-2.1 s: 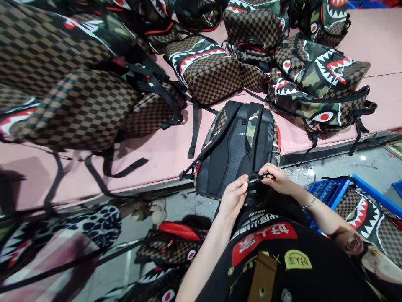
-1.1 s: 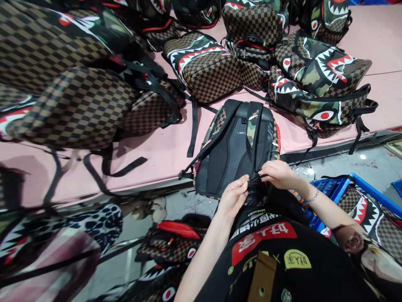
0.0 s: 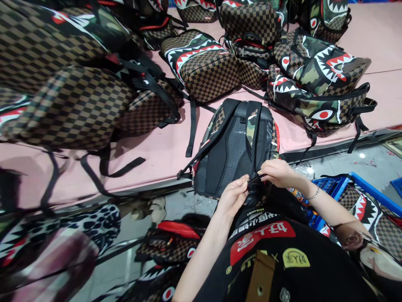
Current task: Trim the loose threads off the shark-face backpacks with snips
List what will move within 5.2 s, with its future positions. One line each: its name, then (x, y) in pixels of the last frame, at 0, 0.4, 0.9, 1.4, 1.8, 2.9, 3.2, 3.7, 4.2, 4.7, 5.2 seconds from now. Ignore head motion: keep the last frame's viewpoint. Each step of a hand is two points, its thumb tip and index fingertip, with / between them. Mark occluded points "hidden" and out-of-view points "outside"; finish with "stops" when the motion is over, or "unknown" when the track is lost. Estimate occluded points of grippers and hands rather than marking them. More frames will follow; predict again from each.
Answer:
checkered shark-face backpack: (236, 148) (236, 148) (236, 148) (234, 149) (234, 149) (235, 149) (234, 149) (235, 149) (236, 155) (231, 157) (237, 164)
red-handled thread snips: (261, 175) (260, 176) (267, 173) (262, 176) (262, 177) (263, 177) (262, 177) (261, 177) (270, 174) (235, 178) (212, 172)
left hand: (250, 185)/(250, 178) (249, 184)/(249, 178) (250, 183)/(249, 178) (240, 182)/(241, 184) (252, 189)/(248, 183) (253, 189)/(251, 181) (254, 189)/(252, 181) (254, 189)/(252, 180) (193, 175)/(189, 170) (165, 167)/(166, 166) (181, 182)/(184, 180)
right hand: (261, 180)/(259, 176) (261, 180)/(260, 176) (260, 179)/(258, 172) (252, 183)/(254, 175) (251, 182)/(253, 175) (267, 179)/(267, 181) (267, 178)/(266, 179) (267, 178)/(265, 180) (270, 179)/(266, 172) (230, 179)/(226, 177) (202, 178)/(198, 173)

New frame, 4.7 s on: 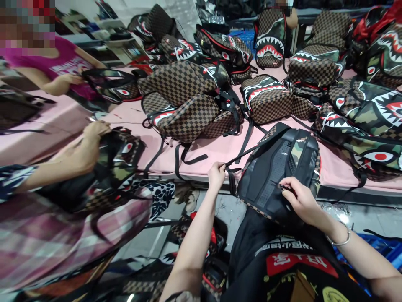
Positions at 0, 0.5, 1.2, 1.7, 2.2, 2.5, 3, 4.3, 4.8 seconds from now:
checkered shark-face backpack: (281, 172) (286, 179) (284, 179) (282, 180) (267, 179) (277, 179) (283, 179) stops
red-handled thread snips: (288, 190) (263, 180) (253, 188) (253, 183) (251, 176) (255, 185) (261, 180) (256, 183) (257, 179)
left hand: (228, 166)/(228, 165) (243, 180)/(242, 180) (238, 182)/(235, 182) (241, 178)/(240, 183) (245, 181)/(239, 180) (245, 185)/(249, 183) (257, 190)/(254, 188) (248, 189)/(246, 190) (246, 188)/(246, 184)
right hand: (284, 190)/(280, 187) (256, 182)/(252, 178) (252, 189)/(252, 190) (257, 183)/(247, 180) (251, 178)/(250, 179) (245, 176)/(254, 181) (246, 177)/(257, 182) (249, 191)/(248, 188) (252, 182)/(253, 183)

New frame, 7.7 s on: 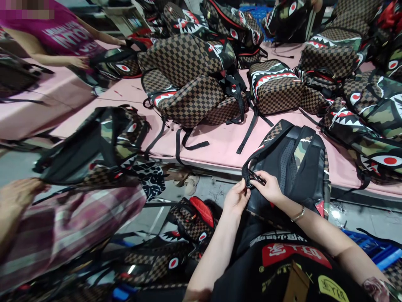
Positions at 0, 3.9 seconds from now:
checkered shark-face backpack: (288, 173) (257, 159)
red-handled thread snips: (259, 180) (308, 209)
left hand: (247, 181)/(246, 180) (266, 195)/(269, 193)
right hand: (252, 181)/(252, 179) (324, 197)/(316, 192)

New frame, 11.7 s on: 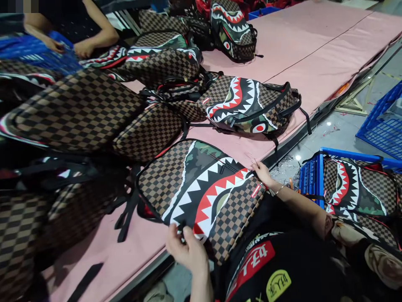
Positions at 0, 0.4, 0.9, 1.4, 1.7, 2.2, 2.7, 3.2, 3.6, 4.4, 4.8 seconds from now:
red-handled thread snips: (256, 170) (273, 190) (270, 190) (271, 190) (272, 189) (268, 206) (263, 204) (269, 183) (268, 179) (259, 188) (259, 191)
left hand: (191, 227)/(186, 217) (257, 183)/(262, 179) (261, 180)/(261, 185) (259, 167)/(259, 172) (253, 177)/(253, 180) (248, 195)/(248, 202) (248, 196)/(248, 203) (261, 210)/(262, 205) (254, 208)/(255, 209) (249, 206)/(250, 207) (249, 206)/(250, 206)
right hand: (255, 167)/(256, 164) (275, 193)/(273, 191) (268, 193)/(271, 194) unknown

